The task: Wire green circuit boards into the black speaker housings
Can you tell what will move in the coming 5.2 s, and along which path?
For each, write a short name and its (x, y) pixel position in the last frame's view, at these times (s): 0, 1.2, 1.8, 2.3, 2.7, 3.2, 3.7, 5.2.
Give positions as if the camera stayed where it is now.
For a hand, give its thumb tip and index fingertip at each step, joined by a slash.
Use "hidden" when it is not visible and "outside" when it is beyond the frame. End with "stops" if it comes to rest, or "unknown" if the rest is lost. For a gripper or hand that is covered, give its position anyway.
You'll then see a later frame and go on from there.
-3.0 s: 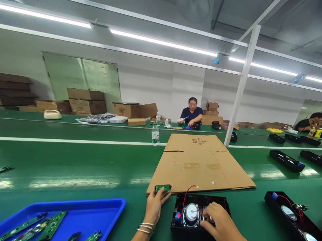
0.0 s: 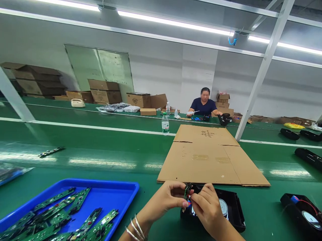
green circuit board: (187, 194) (199, 197) (199, 198) (197, 196) (199, 198) (202, 198) (202, 198) (204, 203)
left hand: (191, 209)/(192, 195) (201, 198)/(197, 194) (202, 199)/(198, 194) (200, 196)/(197, 191) (202, 201)/(203, 197) (201, 200)/(204, 197) (202, 200)/(206, 194) (203, 203)/(208, 201)
right hand: (194, 199)/(187, 201) (216, 196)/(211, 198) (207, 198)/(207, 200) (208, 198)/(203, 199) (206, 201)/(205, 206) (205, 201)/(202, 200) (205, 200)/(204, 199) (209, 207)/(205, 198)

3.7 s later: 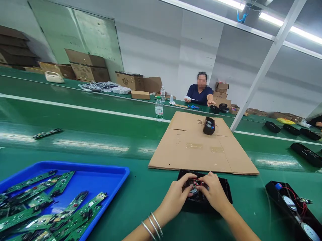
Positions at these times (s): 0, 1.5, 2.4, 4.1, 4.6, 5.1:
black speaker housing: (205, 191) (205, 191) (205, 193) (321, 202) (308, 197) (308, 197)
black speaker housing: (209, 126) (209, 126) (209, 126) (209, 126) (211, 129) (204, 143)
left hand: (194, 186)/(198, 181) (195, 189)/(200, 187) (196, 189)/(195, 184) unknown
right hand: (197, 186)/(196, 185) (200, 192)/(197, 184) (204, 194)/(201, 178) (296, 172)/(300, 170) (206, 143)/(207, 140) (199, 148)/(199, 147)

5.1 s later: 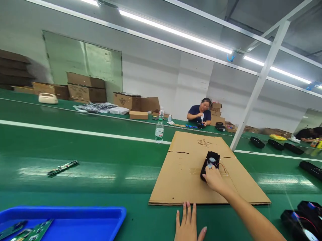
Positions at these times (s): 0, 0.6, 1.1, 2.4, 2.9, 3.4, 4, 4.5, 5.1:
black speaker housing: (210, 167) (207, 205) (222, 236) (215, 231) stops
green circuit board: (63, 168) (63, 168) (63, 168) hidden (155, 174) (207, 204) (219, 210) (218, 210) (224, 208)
left hand: (203, 226)/(195, 203) (186, 207)/(183, 196) (184, 198)/(188, 203) unknown
right hand: (204, 173)/(203, 171) (216, 212)/(216, 210) (197, 234)/(193, 237) unknown

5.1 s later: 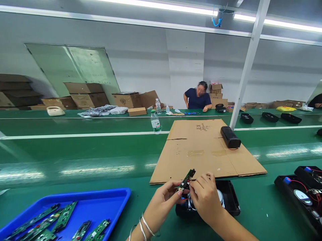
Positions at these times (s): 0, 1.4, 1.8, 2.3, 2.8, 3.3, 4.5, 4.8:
green circuit board: (185, 181) (184, 181) (184, 182) (185, 182) (177, 186) (199, 213) (198, 185) (198, 186)
left hand: (186, 191)/(186, 184) (186, 187)/(183, 184) (187, 191)/(184, 187) (188, 195)/(190, 184) (189, 195)/(185, 194) (205, 217)/(202, 202) (198, 193)/(200, 186) (197, 195)/(204, 190)
right hand: (192, 184)/(190, 192) (194, 184)/(190, 191) (192, 184)/(190, 192) (194, 181)/(190, 186) (191, 184)/(189, 191) (226, 200)/(213, 205) (203, 198)/(203, 204) (204, 199)/(199, 194)

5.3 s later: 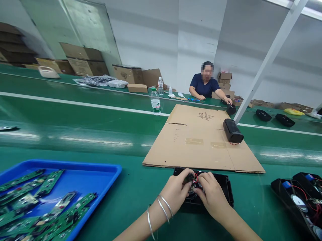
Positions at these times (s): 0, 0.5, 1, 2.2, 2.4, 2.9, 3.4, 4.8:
black speaker housing: (203, 189) (203, 189) (203, 189) (203, 189) (203, 189) (203, 189) (203, 189) (262, 161)
green circuit board: (192, 181) (188, 177) (188, 177) (190, 179) (191, 180) (192, 181) (195, 184) (259, 156)
left hand: (192, 183)/(196, 179) (187, 177)/(188, 175) (188, 177)/(191, 171) (190, 177)/(192, 169) (189, 178)/(191, 168) (189, 180)/(192, 169) (192, 184)/(199, 181) (185, 165)/(182, 157)
right hand: (197, 186)/(195, 187) (206, 177)/(202, 181) (207, 178)/(202, 171) (198, 186)/(197, 189) (200, 187)/(192, 191) (198, 186)/(197, 193) (201, 185)/(199, 187) (264, 180)/(277, 163)

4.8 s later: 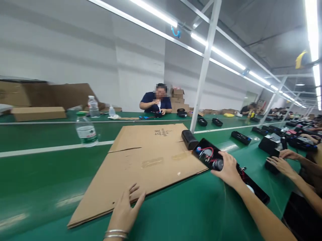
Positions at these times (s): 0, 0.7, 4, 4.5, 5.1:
black speaker housing: (210, 156) (250, 165) (255, 171) hidden hidden
black speaker housing: (189, 139) (189, 139) hidden (164, 220) (164, 220)
green circuit board: hidden hidden hidden outside (124, 198)
left hand: (142, 192)/(137, 185) (143, 204)/(144, 193) unknown
right hand: (214, 170)/(218, 153) (240, 157)/(245, 152) unknown

